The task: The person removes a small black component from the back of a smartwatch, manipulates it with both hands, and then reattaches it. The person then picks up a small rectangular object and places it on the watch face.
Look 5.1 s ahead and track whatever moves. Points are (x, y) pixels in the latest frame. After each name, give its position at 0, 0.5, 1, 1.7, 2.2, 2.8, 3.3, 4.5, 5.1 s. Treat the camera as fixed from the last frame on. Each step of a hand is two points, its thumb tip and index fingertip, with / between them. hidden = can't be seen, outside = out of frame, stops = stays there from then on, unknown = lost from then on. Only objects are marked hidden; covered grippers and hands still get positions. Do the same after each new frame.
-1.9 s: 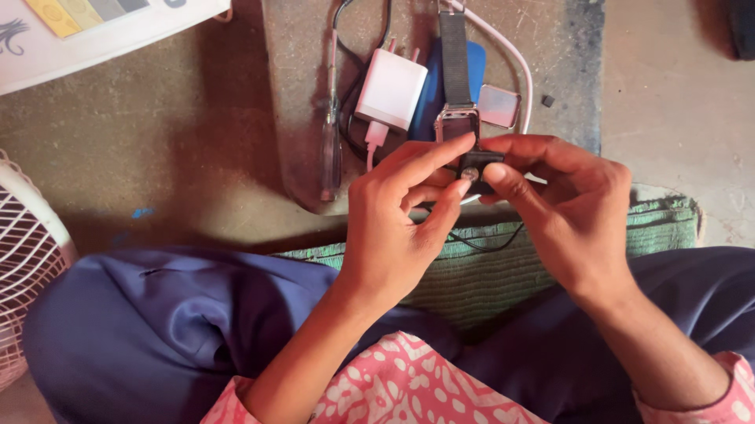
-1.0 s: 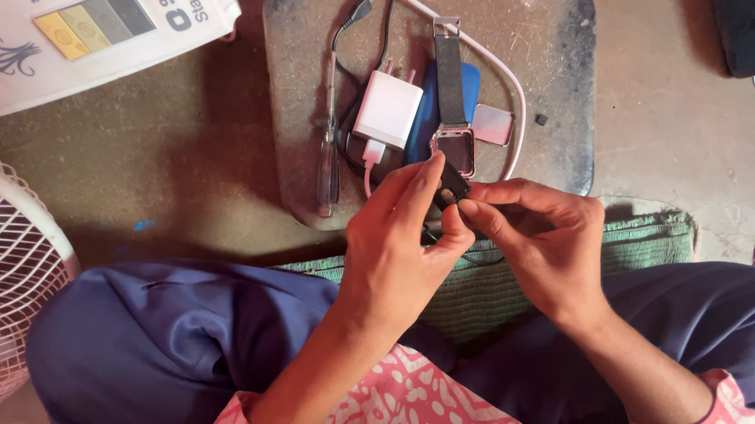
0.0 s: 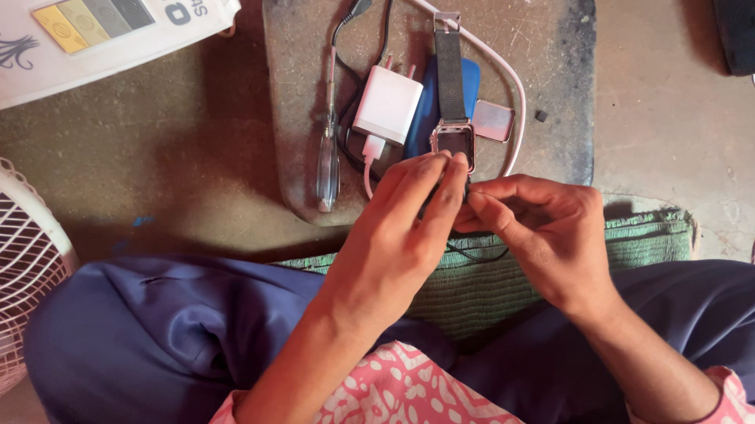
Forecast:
small black watch module: (465, 191) (466, 199) (466, 201) (449, 190) (457, 188) (464, 185) (468, 182) (466, 191) (458, 190)
left hand: (439, 214)/(461, 154) (433, 226)/(471, 167) (439, 222)/(468, 164) (452, 213)/(444, 157) (465, 208)/(450, 153) (470, 206)/(453, 150) (466, 208)/(454, 148) (446, 188)/(468, 162) (454, 203)/(455, 156)
right hand: (482, 202)/(468, 191) (488, 204)/(473, 197) (490, 202)/(472, 194) (479, 210)/(464, 184) (483, 203)/(475, 190) (490, 205)/(485, 197) (485, 203)/(483, 196) (484, 194)/(486, 179) (495, 191)/(479, 166)

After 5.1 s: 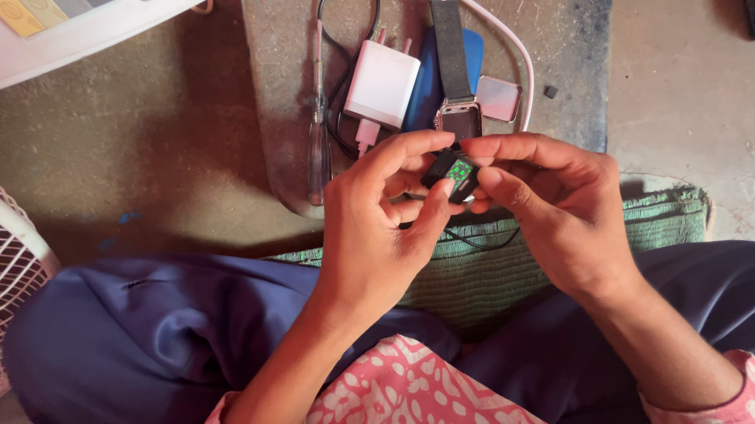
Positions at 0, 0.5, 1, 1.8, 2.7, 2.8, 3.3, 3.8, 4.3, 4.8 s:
small black watch module: (452, 174) (449, 177) (445, 173) (451, 178) (470, 173) (469, 174) (459, 175) (464, 175) (464, 170) (468, 181)
left hand: (448, 188)/(448, 138) (459, 189)/(450, 138) (456, 197)/(452, 126) (450, 188)/(450, 148) (445, 180)/(460, 157) (449, 183)/(461, 160) (454, 194)/(464, 154) (444, 198)/(479, 136) (452, 184)/(447, 156) (453, 191)/(463, 152)
right hand: (492, 175)/(474, 148) (487, 177)/(477, 150) (485, 179)/(476, 153) (481, 188)/(480, 149) (488, 186)/(493, 168) (487, 188)/(494, 171) (491, 194)/(496, 172) (478, 191)/(485, 131) (487, 183)/(494, 156) (485, 197)/(487, 160)

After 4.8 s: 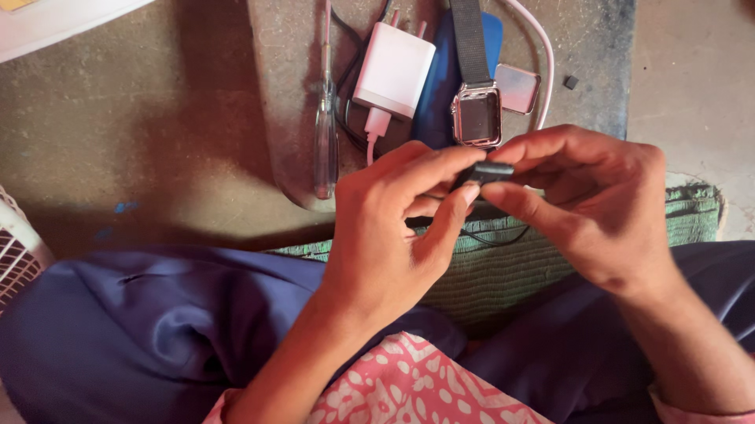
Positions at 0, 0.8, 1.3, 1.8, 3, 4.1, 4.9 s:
left hand: (470, 185)/(483, 143) (458, 201)/(487, 160) (473, 188)/(468, 154) (476, 191)/(470, 153) (471, 178)/(461, 143) (471, 181)/(460, 162) (473, 181)/(462, 159)
right hand: (501, 192)/(504, 152) (501, 188)/(571, 138) (501, 171)/(534, 108) (511, 177)/(520, 90) (502, 184)/(503, 153) (505, 178)/(506, 158) (510, 169)/(511, 158)

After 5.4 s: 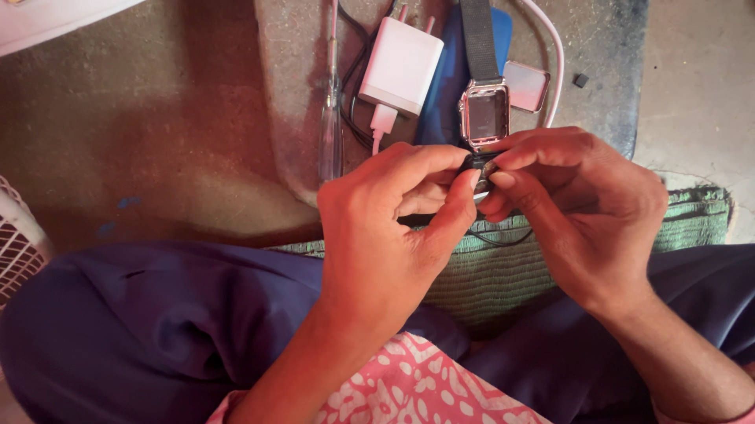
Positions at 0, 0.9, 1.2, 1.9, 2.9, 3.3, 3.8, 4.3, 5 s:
left hand: (472, 182)/(462, 155) (464, 185)/(454, 166) (460, 176)/(448, 157) (466, 177)/(458, 157) (475, 180)/(470, 153) (476, 187)/(471, 161) (480, 173)/(469, 132) (473, 185)/(470, 139) (492, 197)/(480, 145)
right hand: (510, 169)/(511, 158) (512, 168)/(500, 165) (503, 165)/(505, 154) (497, 164)/(524, 117) (506, 182)/(502, 141) (505, 188)/(506, 146) (521, 174)/(516, 142) (516, 180)/(526, 161) (526, 174)/(525, 134)

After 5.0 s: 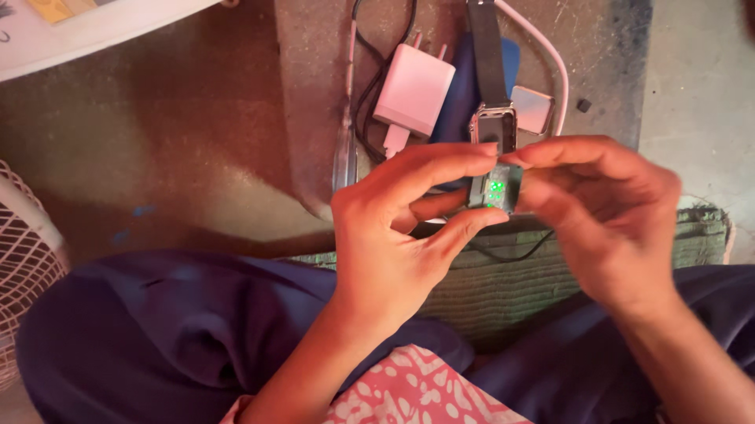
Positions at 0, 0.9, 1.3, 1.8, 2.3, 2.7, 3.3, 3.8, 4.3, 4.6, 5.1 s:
small black watch module: (495, 188) (597, 126) (595, 131) (567, 150) (614, 135) (597, 140) (587, 112) (553, 153) (503, 171) (524, 151) (507, 184)
smartwatch case with dark strap: (494, 130) (491, 142) (493, 139) (477, 129) (459, 149) (458, 148) (500, 142) (475, 154) (460, 154) (465, 170) (469, 143)
thin black USB cable: (512, 259) (512, 259) (512, 259) (592, 267) (572, 227) (511, 274) stops
left hand: (497, 208)/(487, 160) (483, 204)/(502, 161) (477, 198)/(488, 157) (480, 165)/(466, 140) (476, 176)/(469, 138) (471, 159)/(456, 163) (474, 171)/(480, 153) (437, 182)/(468, 120) (470, 185)/(459, 134) (507, 193)/(471, 155) (487, 164)/(490, 117)
right hand: (529, 188)/(527, 151) (612, 130)/(604, 104) (620, 125)/(602, 105) (614, 129)/(563, 123) (568, 127)/(590, 119) (548, 137)/(560, 120) (583, 117)/(590, 76) (551, 156)/(571, 132) (508, 178)/(514, 154) (523, 163)/(537, 137) (498, 182)/(504, 164)

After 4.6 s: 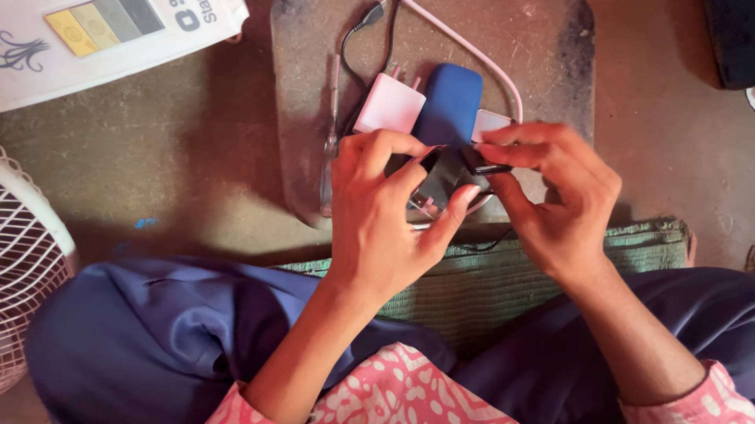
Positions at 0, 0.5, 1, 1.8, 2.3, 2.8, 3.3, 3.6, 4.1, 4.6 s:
small black watch module: (485, 160) (473, 189) (452, 154) (456, 160) (452, 161) (454, 143) (457, 138) (457, 137) (452, 131) (451, 143)
smartwatch case with dark strap: (436, 177) (439, 153) (446, 152) (452, 158) (450, 155) (452, 139) (454, 139) (453, 136) (449, 131) (451, 142)
left hand: (470, 193)/(440, 163) (450, 167)/(453, 132) (428, 176)/(443, 120) (442, 185)/(441, 134) (459, 187)/(431, 167) (446, 179)/(443, 140) (452, 175)/(442, 135) (438, 188)/(448, 134) (438, 188)/(445, 136) (424, 184)/(439, 138)
right hand: (486, 171)/(493, 148) (466, 187)/(469, 171) (465, 177)/(459, 158) (469, 180)/(475, 155) (477, 171)/(475, 151) (473, 170)/(473, 142) (480, 171)/(473, 145) (477, 171)/(472, 137) (484, 186)/(458, 142) (538, 145)/(527, 111)

